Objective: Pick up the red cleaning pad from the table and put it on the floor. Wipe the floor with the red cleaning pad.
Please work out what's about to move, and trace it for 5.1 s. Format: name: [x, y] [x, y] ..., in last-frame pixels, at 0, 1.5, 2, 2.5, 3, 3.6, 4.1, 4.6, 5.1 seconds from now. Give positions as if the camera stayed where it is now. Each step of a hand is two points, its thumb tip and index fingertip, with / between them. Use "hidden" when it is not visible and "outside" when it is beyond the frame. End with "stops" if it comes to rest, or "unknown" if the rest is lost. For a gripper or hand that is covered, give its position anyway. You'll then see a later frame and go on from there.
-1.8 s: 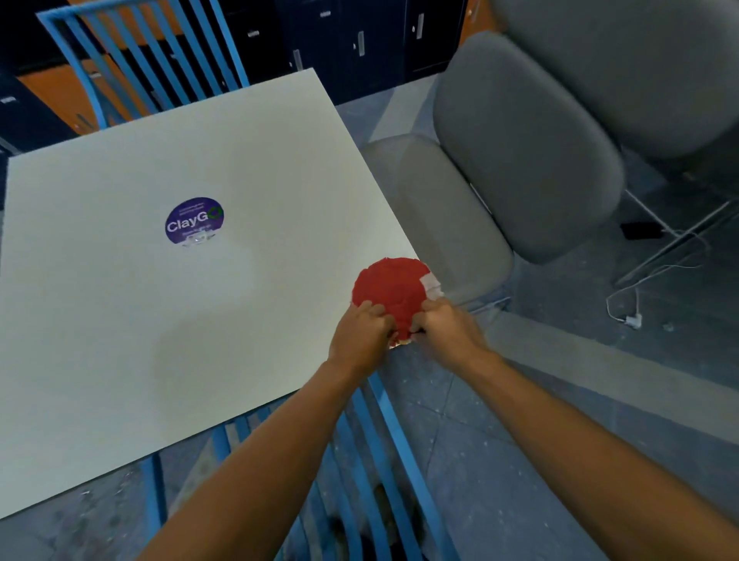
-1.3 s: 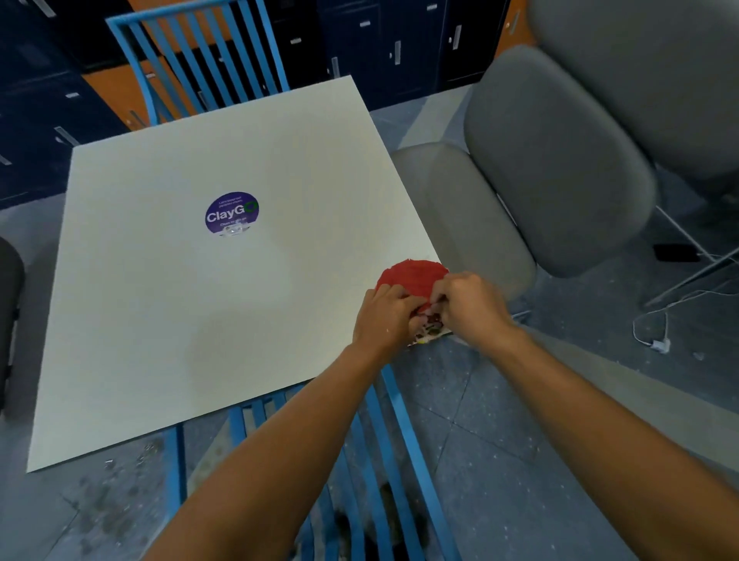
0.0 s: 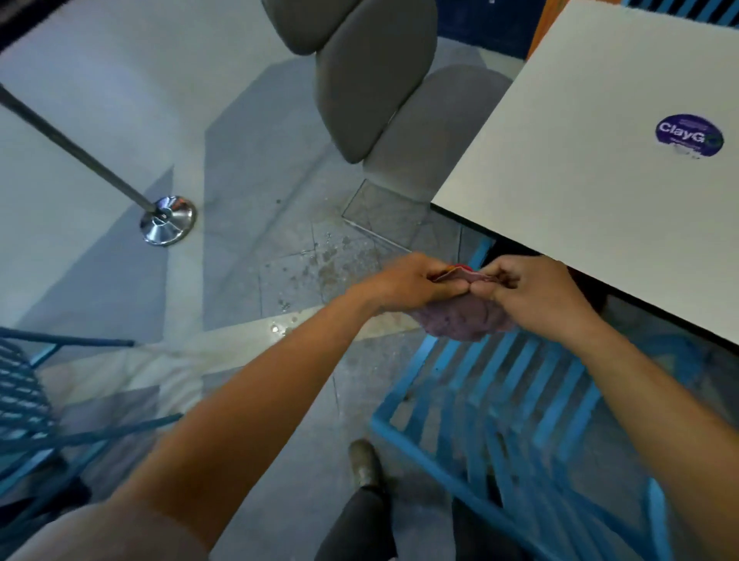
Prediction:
round red cleaning pad: [465, 303] [276, 384] [318, 374] [329, 382] [365, 372] [398, 373] [371, 351] [340, 361] [347, 380]
left hand: [469, 284]/[467, 287] [274, 377]/[274, 386] [311, 375]/[314, 377] [327, 398]/[336, 383] [369, 383]/[380, 372] [397, 390]/[410, 388] [377, 366]/[388, 355] [343, 374]/[355, 366] [351, 396]/[363, 386]
right hand: [475, 290]/[475, 285] [277, 391]/[278, 392] [320, 378]/[319, 379] [349, 390]/[352, 387] [381, 405]/[381, 406] [384, 402]/[384, 402] [377, 395]/[381, 393] [371, 394]/[379, 389] [364, 386]/[373, 379]

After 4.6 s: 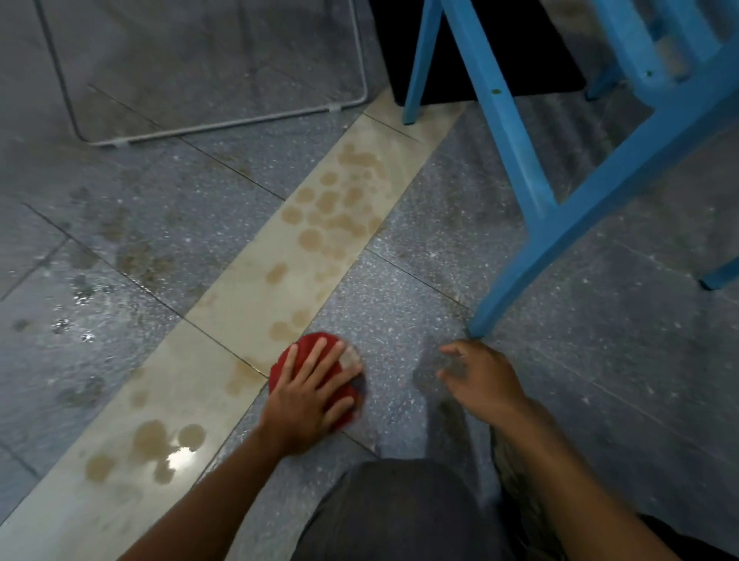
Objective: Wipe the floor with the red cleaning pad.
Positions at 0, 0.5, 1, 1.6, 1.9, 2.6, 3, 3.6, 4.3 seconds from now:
round red cleaning pad: [316, 379] [362, 399] [302, 339] [254, 365] [297, 424] [201, 516] [152, 450] [130, 431] [144, 432]
left hand: [346, 398]/[354, 359] [397, 419]/[400, 379] [338, 335]/[315, 302] [289, 359]/[262, 328] [334, 434]/[317, 388] [241, 509]/[214, 471] [183, 430]/[145, 408] [161, 409]/[122, 390] [181, 418]/[151, 386]
right hand: [440, 373]/[441, 351] [413, 371]/[414, 345] [363, 377]/[363, 349] [323, 385]/[325, 356] [303, 378]/[306, 353] [239, 427]/[225, 373] [214, 435]/[179, 378] [225, 436]/[187, 371] [225, 432]/[188, 370]

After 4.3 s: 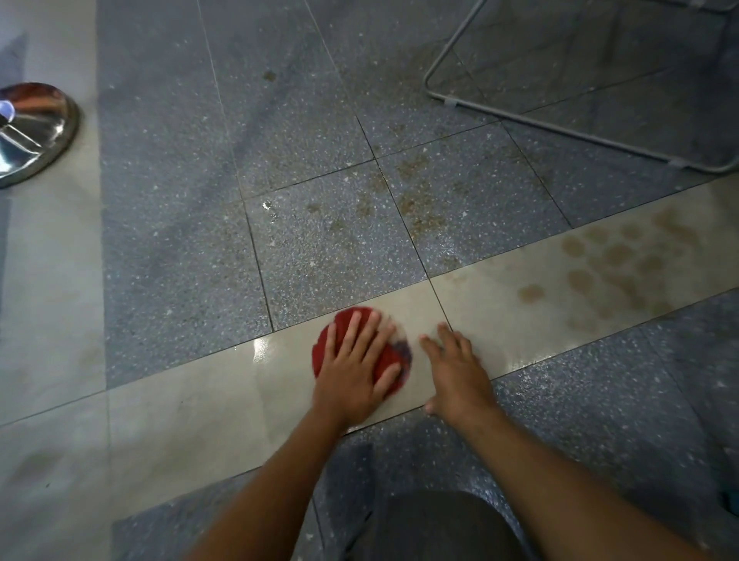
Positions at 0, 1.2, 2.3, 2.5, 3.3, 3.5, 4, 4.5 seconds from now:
round red cleaning pad: [361, 354] [405, 331] [493, 396] [495, 331] [399, 358] [466, 356] [552, 328] hidden
left hand: [394, 364]/[385, 320] [441, 332]/[418, 294] [520, 436]/[533, 391] [533, 339]/[510, 299] [403, 331]/[401, 333] [447, 288]/[474, 309] [548, 257]/[596, 275] unknown
right hand: [423, 404]/[422, 330] [543, 414]/[575, 367] [640, 445]/[688, 418] [641, 445]/[690, 418] [613, 412]/[632, 377] [595, 386]/[600, 348] [569, 306]/[571, 293] unknown

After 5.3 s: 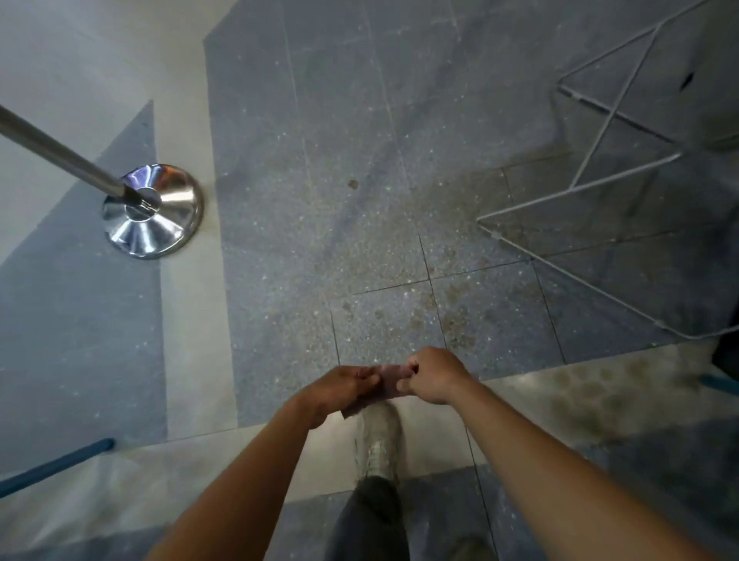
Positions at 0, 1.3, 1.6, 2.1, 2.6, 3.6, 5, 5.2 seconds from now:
round red cleaning pad: [380, 387] [368, 326] [409, 314] [412, 281] [406, 299] [471, 266] [495, 286] [502, 330]
left hand: [377, 377]/[384, 384] [386, 333]/[382, 307] [430, 324]/[425, 294] [437, 282]/[422, 259] [420, 312]/[427, 289] [495, 271]/[490, 248] [520, 295]/[515, 270] [513, 352]/[530, 331]
right hand: [398, 386]/[407, 386] [447, 337]/[456, 314] [447, 327]/[461, 302] [463, 319]/[481, 298] [476, 324]/[503, 309] [501, 347]/[528, 341] [529, 357]/[545, 346] [537, 363]/[554, 352]

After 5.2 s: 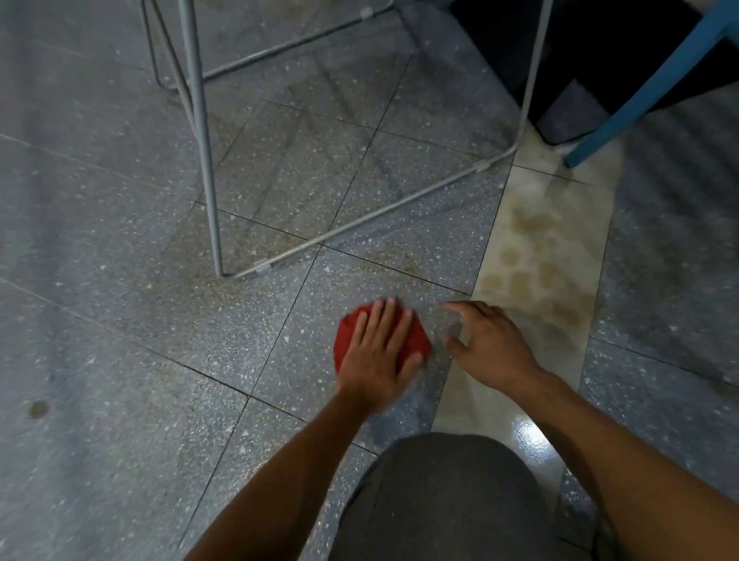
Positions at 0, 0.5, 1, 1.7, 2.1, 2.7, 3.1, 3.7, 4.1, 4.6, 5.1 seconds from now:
round red cleaning pad: [381, 346] [342, 287] [359, 345] [412, 394] [458, 289] [454, 289] [561, 389] [524, 292] [510, 329] [616, 357] [462, 249]
left hand: [418, 354]/[405, 311] [376, 270]/[344, 251] [390, 361]/[394, 320] [436, 424]/[454, 380] [501, 285]/[468, 257] [493, 298]/[478, 262] [601, 429]/[612, 382] [571, 298]/[544, 262] [533, 364]/[552, 330] [665, 389]/[666, 344] [504, 248]/[475, 222]
right hand: [448, 339]/[447, 303] [473, 330]/[478, 297] [535, 326]/[543, 294] [560, 354]/[595, 319] [578, 387]/[628, 350] [633, 379]/[671, 362] [662, 385]/[685, 374] [638, 396]/[671, 370] [672, 404]/[714, 374] [678, 392]/[707, 362] [599, 351]/[651, 310]

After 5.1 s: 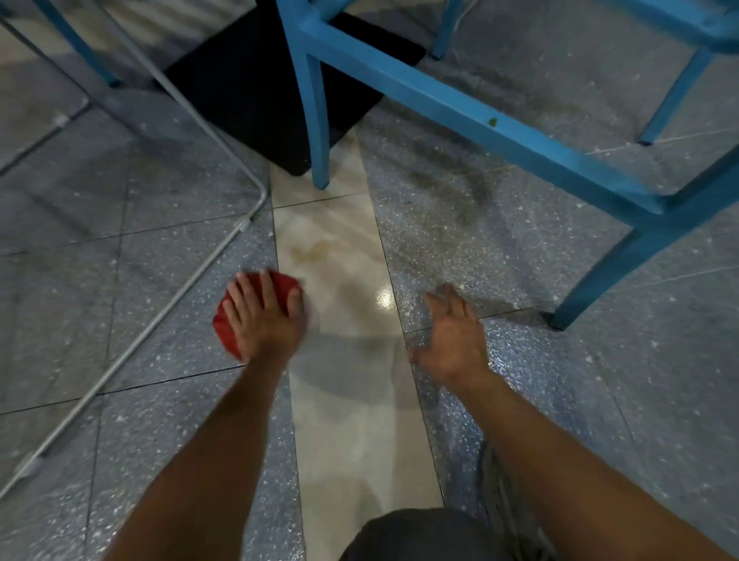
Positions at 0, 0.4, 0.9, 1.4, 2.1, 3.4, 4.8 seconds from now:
round red cleaning pad: [259, 315] [335, 367] [306, 254] [280, 335] [435, 260] [303, 463] outside
left hand: [293, 295]/[262, 280] [373, 379]/[366, 333] [341, 233]/[309, 216] [317, 329]/[291, 302] [476, 252]/[447, 222] [345, 484]/[345, 428] outside
right hand: [409, 348]/[429, 288] [419, 344]/[434, 278] [417, 342]/[425, 285] [452, 341]/[472, 286] [489, 323]/[494, 302] [421, 361]/[428, 329] outside/[117, 541]

